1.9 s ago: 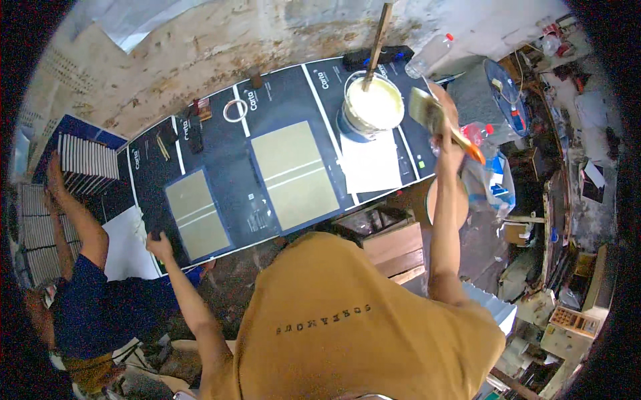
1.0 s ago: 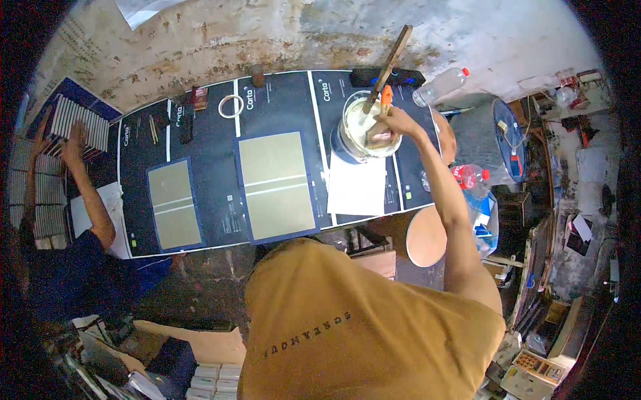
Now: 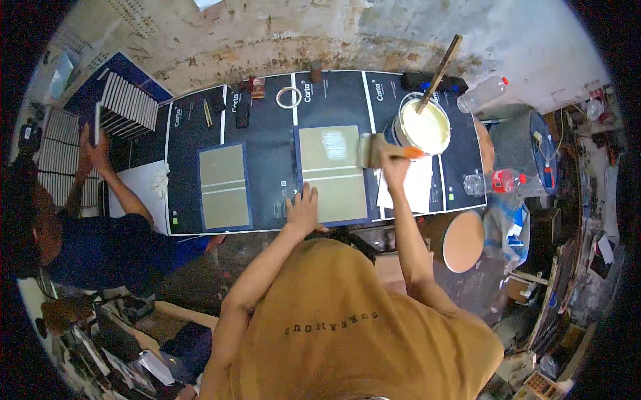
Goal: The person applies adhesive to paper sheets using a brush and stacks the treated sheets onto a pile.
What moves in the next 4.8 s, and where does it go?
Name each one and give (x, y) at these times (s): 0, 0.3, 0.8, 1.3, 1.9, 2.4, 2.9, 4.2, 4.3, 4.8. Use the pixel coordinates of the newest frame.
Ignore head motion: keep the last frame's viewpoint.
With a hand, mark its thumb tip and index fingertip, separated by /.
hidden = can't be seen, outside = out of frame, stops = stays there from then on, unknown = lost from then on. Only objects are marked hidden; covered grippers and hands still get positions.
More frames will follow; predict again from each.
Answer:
wide brush with orange-tipped handle: (387, 151) (376, 185) (356, 208) (377, 189) (379, 136) (351, 121) (311, 119) (379, 142) (358, 162) (402, 184)
right hand: (381, 148)/(383, 147) (361, 180)/(366, 185) (353, 203)/(361, 206) (366, 190)/(370, 191) (359, 141)/(364, 140) (345, 132)/(342, 126) (310, 131)/(307, 125) (360, 145)/(363, 138) (356, 160)/(357, 154) (389, 178)/(389, 183)

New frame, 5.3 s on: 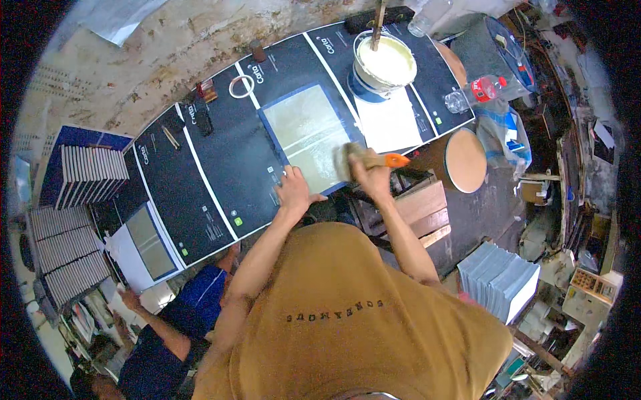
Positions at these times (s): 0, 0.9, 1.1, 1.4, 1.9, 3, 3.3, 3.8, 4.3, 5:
wide brush with orange-tipped handle: (371, 160) (373, 116) (293, 134) (270, 139) (282, 175) (332, 205) (340, 227) (327, 166) (326, 172) (376, 178)
left hand: (324, 199)/(296, 174) (302, 84)/(294, 96) (310, 80)/(303, 92) (312, 82)/(300, 98) (311, 85)/(299, 97) (310, 79)/(295, 85) (308, 80)/(295, 87) (308, 84)/(293, 89) (308, 87)/(292, 89) (300, 94)/(285, 92)
right hand: (356, 159)/(365, 158) (350, 115)/(350, 119) (292, 141)/(285, 132) (270, 139)/(263, 132) (290, 173)/(280, 165) (328, 200)/(314, 191) (339, 219)/(322, 212) (326, 178)/(313, 170) (332, 179)/(320, 175) (367, 177)/(355, 176)

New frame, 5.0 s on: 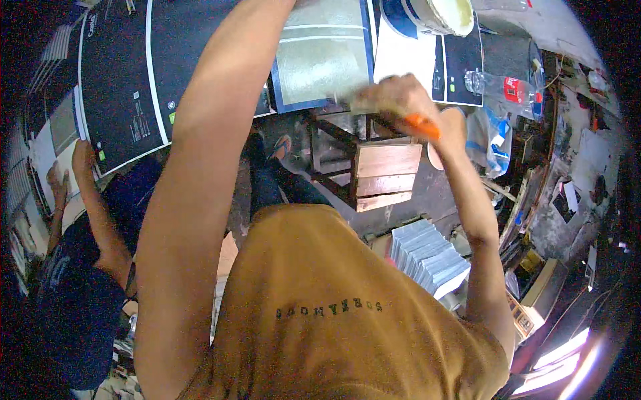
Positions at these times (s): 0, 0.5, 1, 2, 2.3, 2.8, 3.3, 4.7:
wide brush with orange-tipped handle: (389, 110) (390, 74) (443, 65) (429, 51) (419, 88) (389, 10) outside (323, 17)
left hand: outside outside (299, 72)/(275, 44) (304, 100)/(279, 67) stops
right hand: (376, 104)/(361, 97) (386, 82)/(372, 74) (423, 53)/(424, 51) (405, 40)/(407, 49) (401, 77)/(404, 80) (365, 13)/(370, 6) outside (326, 33)/(322, 23)

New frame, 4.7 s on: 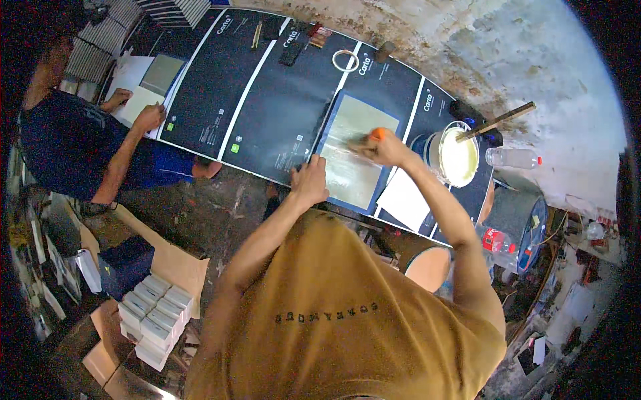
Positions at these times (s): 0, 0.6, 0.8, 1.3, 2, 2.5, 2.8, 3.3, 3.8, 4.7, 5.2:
wide brush with orange-tipped handle: (367, 143) (400, 169) (433, 200) (327, 163) (365, 142) (384, 198) (405, 229) (426, 266) (383, 119) (408, 209) (430, 266)
blue-edged grey book cover: (355, 152) (355, 152) (355, 152) (355, 152) (355, 152) (356, 153) (354, 154) (348, 150) (332, 147) (335, 146) (226, 123)
left hand: (324, 191)/(321, 165) (323, 192)/(319, 163) (331, 150)/(325, 132) (375, 112)/(360, 105) (326, 133)/(317, 117) (326, 132)/(314, 115) (325, 132)/(313, 113) (322, 131)/(314, 120) (307, 128)/(302, 119) (308, 131)/(302, 122) (211, 109)/(203, 99)
right hand: (363, 155)/(364, 146) (389, 161)/(392, 163) (420, 184)/(422, 185) (331, 168)/(326, 154) (361, 138)/(364, 142) (380, 186)/(381, 191) (403, 215)/(402, 219) (429, 258)/(432, 260) (377, 119)/(383, 120) (405, 198)/(405, 198) (441, 262)/(434, 263)

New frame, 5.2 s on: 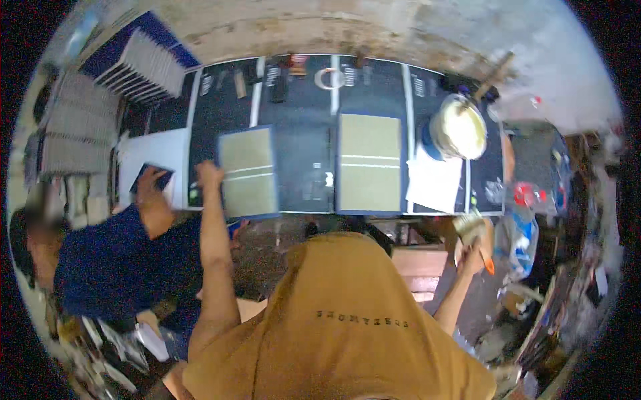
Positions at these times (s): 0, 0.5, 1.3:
wide brush with orange-tipped handle: (475, 242) (452, 181) (509, 163)
blue-edged grey book cover: (248, 173) (257, 175) (264, 172)
left hand: (230, 165)/(219, 158) (271, 136)/(241, 129) (375, 173)/(357, 144)
right hand: (484, 235)/(478, 238) (451, 177)/(454, 184) (512, 155)/(503, 157)

